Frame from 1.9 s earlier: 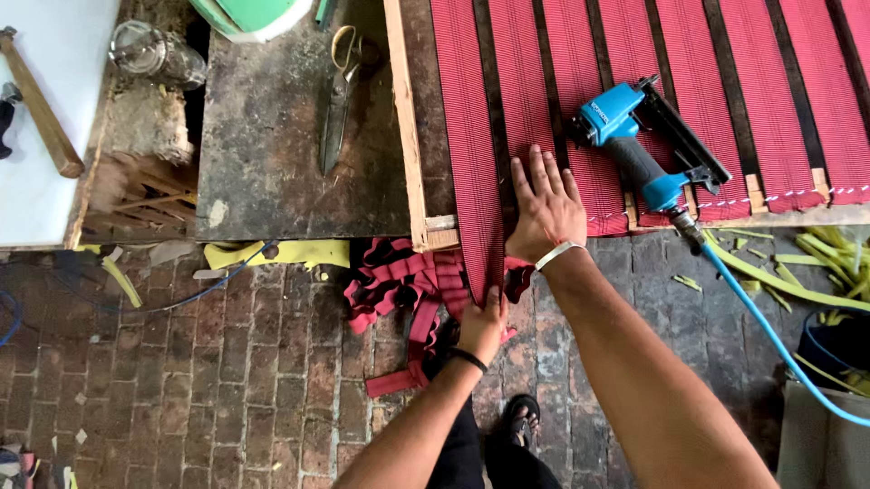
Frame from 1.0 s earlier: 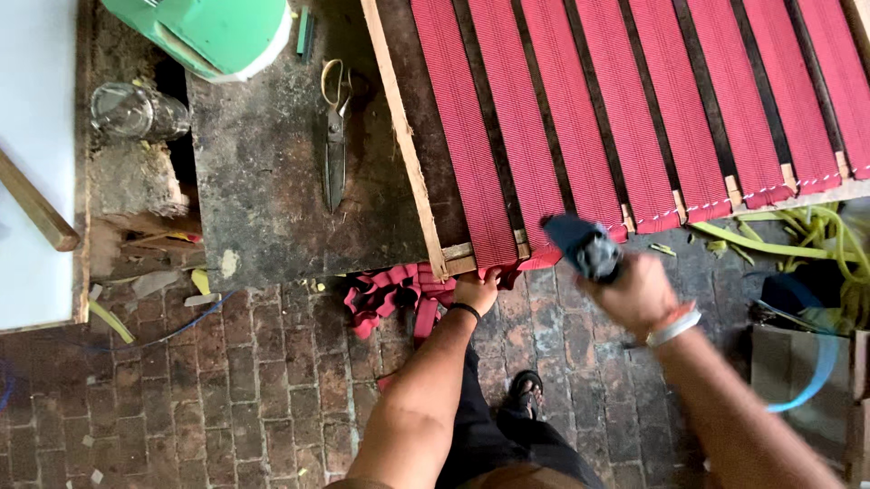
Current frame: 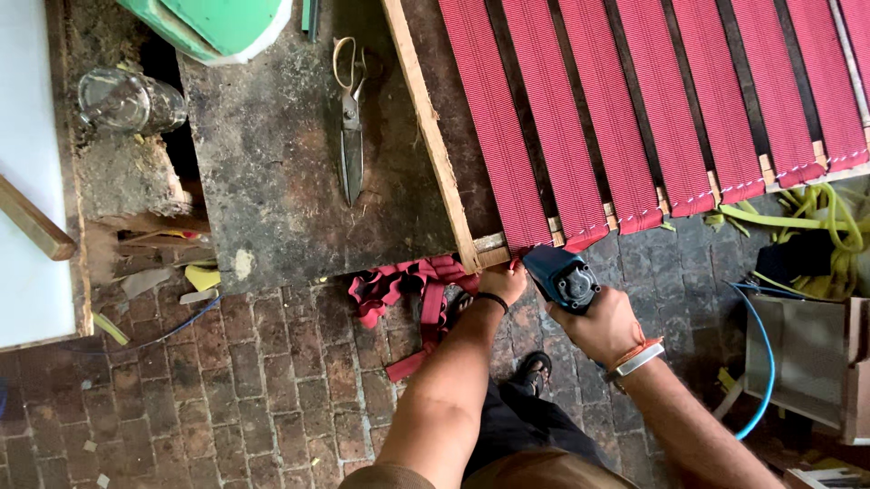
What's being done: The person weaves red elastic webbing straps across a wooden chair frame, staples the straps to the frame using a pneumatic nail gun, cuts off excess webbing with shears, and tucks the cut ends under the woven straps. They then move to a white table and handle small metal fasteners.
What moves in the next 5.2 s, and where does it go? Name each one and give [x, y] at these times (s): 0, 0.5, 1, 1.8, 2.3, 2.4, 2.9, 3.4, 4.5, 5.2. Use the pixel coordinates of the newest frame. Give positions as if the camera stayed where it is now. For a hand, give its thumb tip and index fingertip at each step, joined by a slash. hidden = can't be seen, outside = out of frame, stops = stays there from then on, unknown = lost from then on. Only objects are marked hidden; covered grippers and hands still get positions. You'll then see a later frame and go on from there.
blue pneumatic nail gun: [563, 280] [546, 273] [702, 197] [763, 107] [754, 119] stops
brass-handled shears: [351, 117] [351, 117] [351, 117] [351, 117] [351, 117] [351, 117] [342, 112] [482, 172] [657, 230] [596, 226]
loose red webbing strips: [432, 285] [431, 284] [485, 297] [415, 270] [415, 270] [415, 270] [415, 270] [415, 270] [475, 273] [481, 288]
left hand: [524, 251]/[523, 252] [531, 247]/[527, 248] [498, 237]/[495, 237] [473, 182]/[440, 159] [530, 202]/[498, 152] [525, 210]/[499, 155] [352, 156]/[334, 138] [454, 213]/[443, 200] [503, 249]/[465, 248] [510, 259]/[505, 263]
right hand: [550, 308]/[569, 301] [536, 297]/[558, 293] [666, 220]/[670, 184] [670, 143]/[682, 103] [613, 313]/[605, 316] [607, 311]/[615, 318] [569, 234]/[564, 224] [628, 178]/[634, 158] [683, 249]/[693, 242] [617, 236]/[635, 232]

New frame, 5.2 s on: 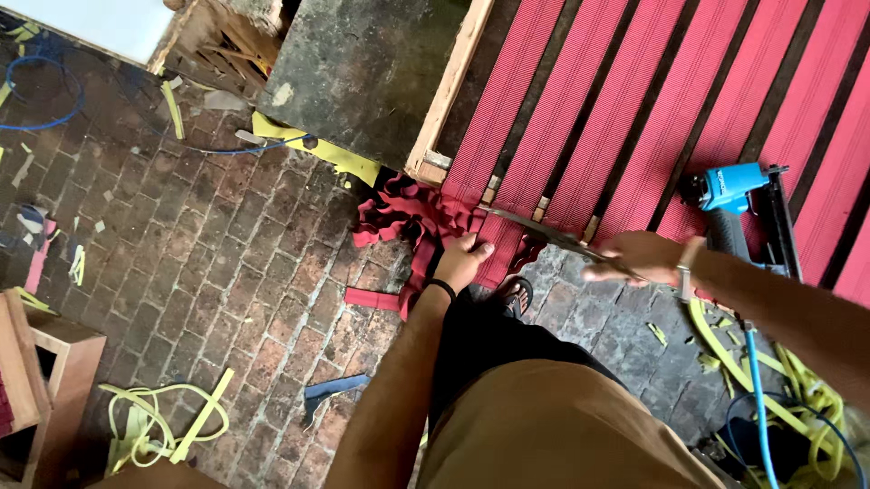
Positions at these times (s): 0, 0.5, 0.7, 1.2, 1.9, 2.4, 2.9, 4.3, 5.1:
brass-handled shears: [564, 242] [551, 238] [567, 247] [544, 228] [529, 224] [488, 209] [461, 179] [390, 26] [390, 26]
loose red webbing strips: [442, 231] [442, 233] [444, 231] [435, 229] [437, 233] [440, 231] [319, 121] [347, 54] [347, 54]
left hand: [491, 246]/[486, 249] [487, 259]/[472, 258] [451, 230]/[455, 230] [460, 217]/[444, 201] [460, 224]/[448, 212] [451, 221]/[440, 207] [288, 67]/[281, 73] [404, 71]/[393, 53] [501, 215]/[498, 160]
right hand: [585, 275]/[604, 283] [569, 274]/[598, 281] [593, 289]/[628, 292] [568, 265]/[598, 270] [558, 262]/[583, 266] [522, 245]/[542, 246] [506, 206]/[510, 191] [477, 125]/[483, 108] [661, 232]/[717, 181]

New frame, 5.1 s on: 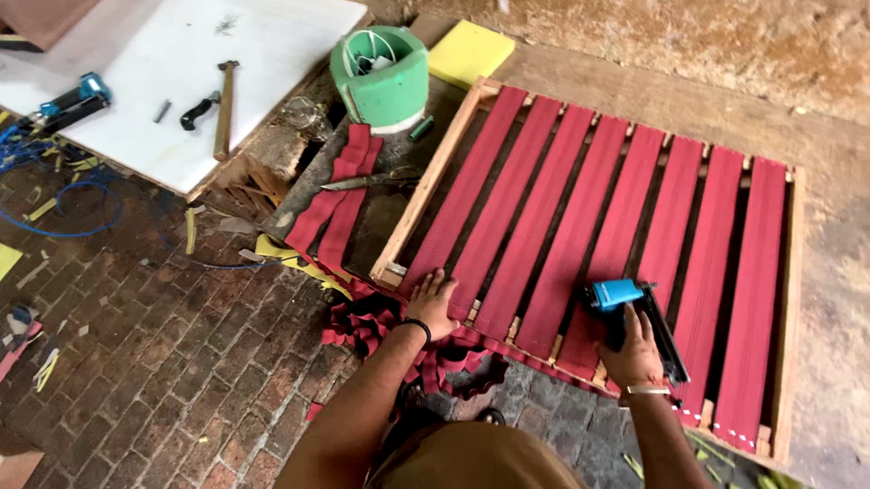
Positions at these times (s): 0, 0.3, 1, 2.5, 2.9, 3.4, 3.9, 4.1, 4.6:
black smartphone: hidden hidden hidden [617, 397] [669, 425] [675, 451] outside outside hidden
left hand: [457, 323]/[454, 278] [475, 316]/[471, 284] [526, 354]/[540, 304] [511, 343]/[525, 295] [499, 334]/[516, 286] [500, 334]/[516, 284] [509, 343]/[524, 294] [515, 347]/[530, 297] [520, 353]/[537, 299]
right hand: [595, 344]/[630, 300] [597, 342]/[626, 304] outside [624, 421]/[631, 384] [724, 464]/[657, 392] [742, 473]/[659, 406] outside outside outside

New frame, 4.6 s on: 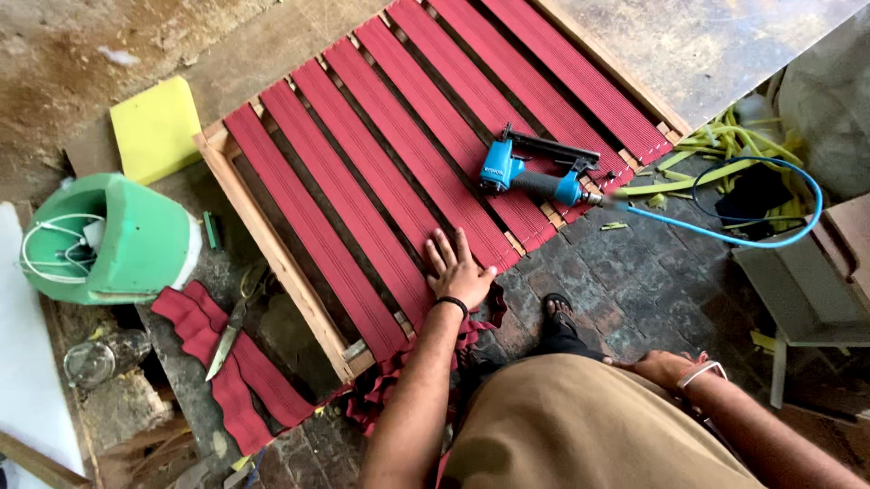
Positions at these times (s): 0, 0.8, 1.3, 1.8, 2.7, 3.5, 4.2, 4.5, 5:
blue pneumatic nail gun: [536, 170] [530, 168] [589, 165] [753, 157] [727, 135] [714, 155] [674, 164] [665, 174] [634, 188]
left hand: [493, 271]/[456, 226] [485, 279]/[447, 235] [537, 252]/[524, 230] [624, 177]/[610, 178] [614, 175]/[605, 174] [589, 198]/[581, 198] [549, 218]/[544, 216] [563, 231]/[554, 223] [548, 221]/[547, 214]
right hand: [625, 374]/[630, 389] [538, 216]/[543, 173] [581, 215]/[576, 164] [704, 203]/[719, 215] [680, 179]/[699, 188] [665, 198]/[675, 205] [633, 211]/[650, 215] [628, 212]/[652, 222] [606, 225]/[626, 232]

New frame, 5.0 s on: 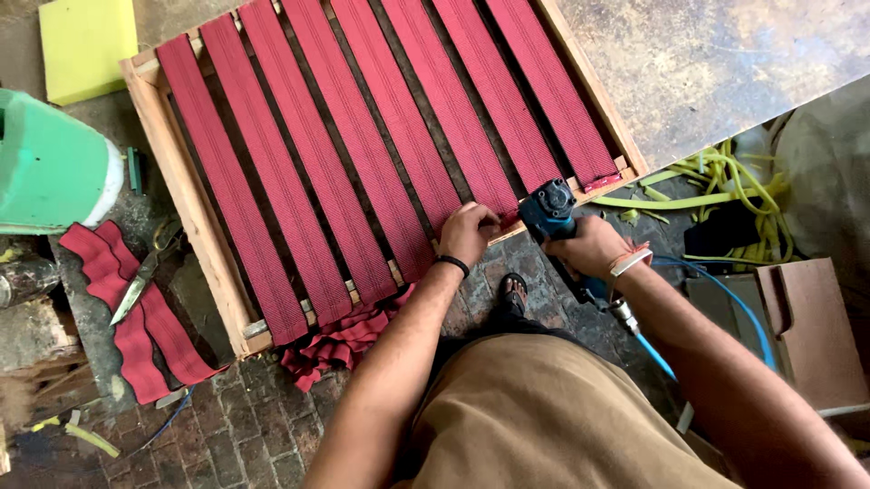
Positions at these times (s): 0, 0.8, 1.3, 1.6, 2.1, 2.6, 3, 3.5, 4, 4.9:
blue pneumatic nail gun: [560, 228] [539, 252] [508, 251] [493, 255] [480, 262] [460, 267] [457, 276] [431, 279] [412, 281] [375, 311]
left hand: [495, 227]/[495, 220] [466, 244]/[459, 242] [439, 240]/[439, 231] [421, 283]/[417, 268] [422, 247]/[413, 249] [382, 257]/[379, 252] [395, 280]/[386, 277] [380, 266]/[378, 259] [359, 297]/[352, 290] [320, 329]/[314, 315]
right hand: [544, 248]/[562, 259] [522, 269]/[534, 277] [497, 271]/[512, 277] [483, 277]/[495, 281] [466, 282]/[485, 294] [447, 290]/[464, 296] [442, 296]/[460, 310] [421, 303]/[439, 309] [408, 307]/[419, 305] [366, 336]/[384, 341]

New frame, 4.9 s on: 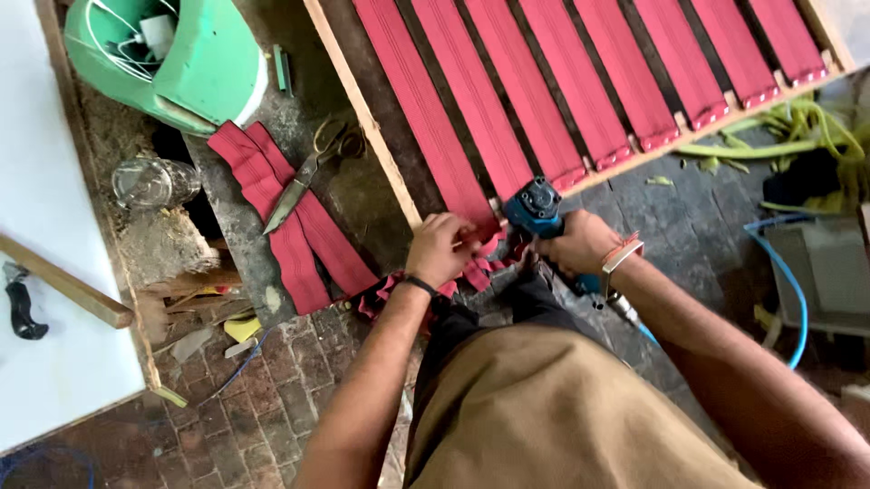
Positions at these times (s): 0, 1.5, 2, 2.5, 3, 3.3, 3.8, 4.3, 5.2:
blue pneumatic nail gun: [542, 221] [572, 244] [645, 271] [718, 253] [713, 248] [713, 242] [674, 262] [721, 243] [806, 88]
wooden frame with red straps: [571, 84] [528, 86] [568, 31] [644, 6] [654, 27] [634, 34] outside [613, 7] outside
left hand: [476, 244]/[469, 229] [459, 215]/[456, 198] [482, 245]/[478, 213] [673, 244]/[693, 215] [565, 205]/[554, 183] [555, 206]/[560, 182] [552, 194]/[551, 157] [546, 216]/[533, 201] [695, 111]/[676, 107]
right hand: [534, 247]/[551, 253] [546, 258]/[560, 271] [615, 277]/[630, 300] [691, 263]/[693, 280] [686, 256]/[694, 270] [689, 253]/[697, 260] [644, 267]/[641, 283] [694, 246]/[689, 263] [786, 103]/[798, 117]

